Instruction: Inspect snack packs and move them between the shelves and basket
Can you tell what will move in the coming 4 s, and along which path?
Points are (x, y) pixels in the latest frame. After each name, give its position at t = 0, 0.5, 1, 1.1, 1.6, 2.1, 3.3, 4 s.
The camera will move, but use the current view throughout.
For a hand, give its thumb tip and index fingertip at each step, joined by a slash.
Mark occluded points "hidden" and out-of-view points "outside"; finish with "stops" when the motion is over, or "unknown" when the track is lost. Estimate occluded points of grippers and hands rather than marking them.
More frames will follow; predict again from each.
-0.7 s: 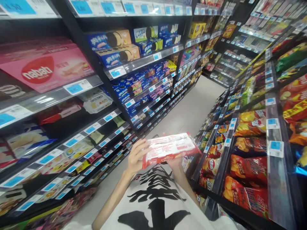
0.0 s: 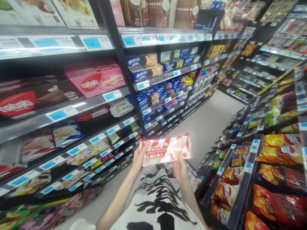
red and white striped wafer pack: (166, 150) (164, 150) (156, 154) (152, 155) (95, 156) (95, 158) (67, 154) (38, 149)
left hand: (148, 145)/(150, 145) (146, 146)/(148, 146) (140, 158)/(140, 157) (136, 163)/(135, 159) (79, 172)/(78, 172) (59, 170)/(66, 167) (65, 170)/(69, 168) (33, 160)/(28, 161)
right hand: (178, 154)/(174, 148) (175, 152)/(171, 148) (169, 151)/(167, 148) (166, 152)/(162, 149) (149, 149)/(149, 148) (136, 140)/(132, 144) (75, 170)/(83, 161) (94, 164)/(99, 165)

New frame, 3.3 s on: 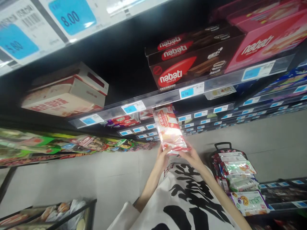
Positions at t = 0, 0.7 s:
red and white striped wafer pack: (170, 130) (150, 115)
left hand: (171, 146)/(169, 142) (147, 123)/(146, 123)
right hand: (179, 151)/(179, 141) (188, 149)/(186, 149)

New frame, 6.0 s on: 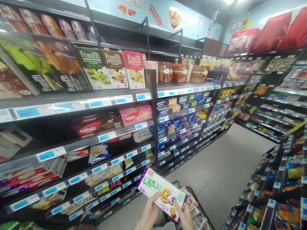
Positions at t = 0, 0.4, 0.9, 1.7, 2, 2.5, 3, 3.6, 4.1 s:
white and purple blueberry cookie pack: (163, 194) (172, 191) (172, 190) (174, 187) (168, 185) (166, 184) (157, 187) (164, 184) (181, 185)
left hand: (160, 191)/(161, 182) (167, 197)/(168, 183) (164, 195)/(166, 183) (168, 193)/(168, 179) (164, 183)/(162, 175) (155, 178)/(161, 174) (143, 170)/(154, 162) (146, 170)/(155, 163) (159, 181)/(159, 167)
right hand: (176, 200)/(176, 194) (190, 194)/(188, 190) (190, 196)/(189, 192) (195, 194)/(192, 192) (179, 202)/(186, 189) (178, 203)/(179, 189) (175, 208)/(169, 200) (189, 194)/(175, 194) (201, 197)/(198, 186)

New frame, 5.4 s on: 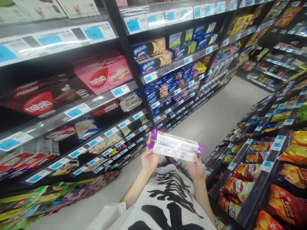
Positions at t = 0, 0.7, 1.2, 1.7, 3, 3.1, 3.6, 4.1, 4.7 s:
white and purple blueberry cookie pack: (176, 146) (170, 151) (183, 162) (185, 158) (180, 152) (179, 151) (166, 153) (170, 158) (125, 157)
left hand: (153, 148)/(153, 134) (168, 162)/(164, 146) (184, 190)/(200, 194) (172, 166)/(180, 167) (163, 151)/(163, 147) (162, 151)/(161, 147) (151, 156)/(149, 151) (148, 153)/(150, 151) (4, 173)/outside
right hand: (194, 153)/(193, 144) (184, 151)/(184, 145) (189, 154)/(188, 150) (193, 151)/(188, 147) (183, 157)/(185, 146) (185, 155)/(186, 145) (177, 164)/(179, 151) (179, 158)/(179, 151) (134, 156)/(135, 152)

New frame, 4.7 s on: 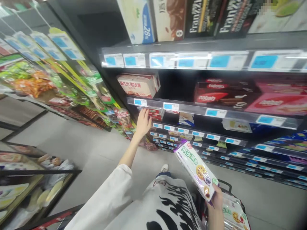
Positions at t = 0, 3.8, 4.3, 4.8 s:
left hand: (152, 119)/(150, 111) (144, 105)/(146, 108) (144, 109)/(144, 112) (145, 109)/(143, 111)

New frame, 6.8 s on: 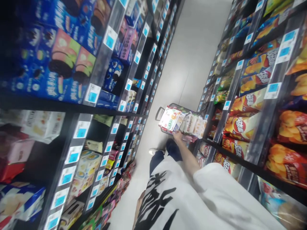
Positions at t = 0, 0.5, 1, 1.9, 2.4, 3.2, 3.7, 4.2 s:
white and red fruit cookie pack: (171, 120) (170, 117) (170, 119) (173, 125) (155, 139) (152, 155) (143, 149) (134, 148)
right hand: (173, 131)/(175, 131) (171, 121)/(179, 120) (170, 123)/(174, 123) (176, 127)/(179, 130) (159, 139)/(162, 139) (148, 139)/(152, 125) (152, 131)/(155, 126) (151, 135)/(155, 125)

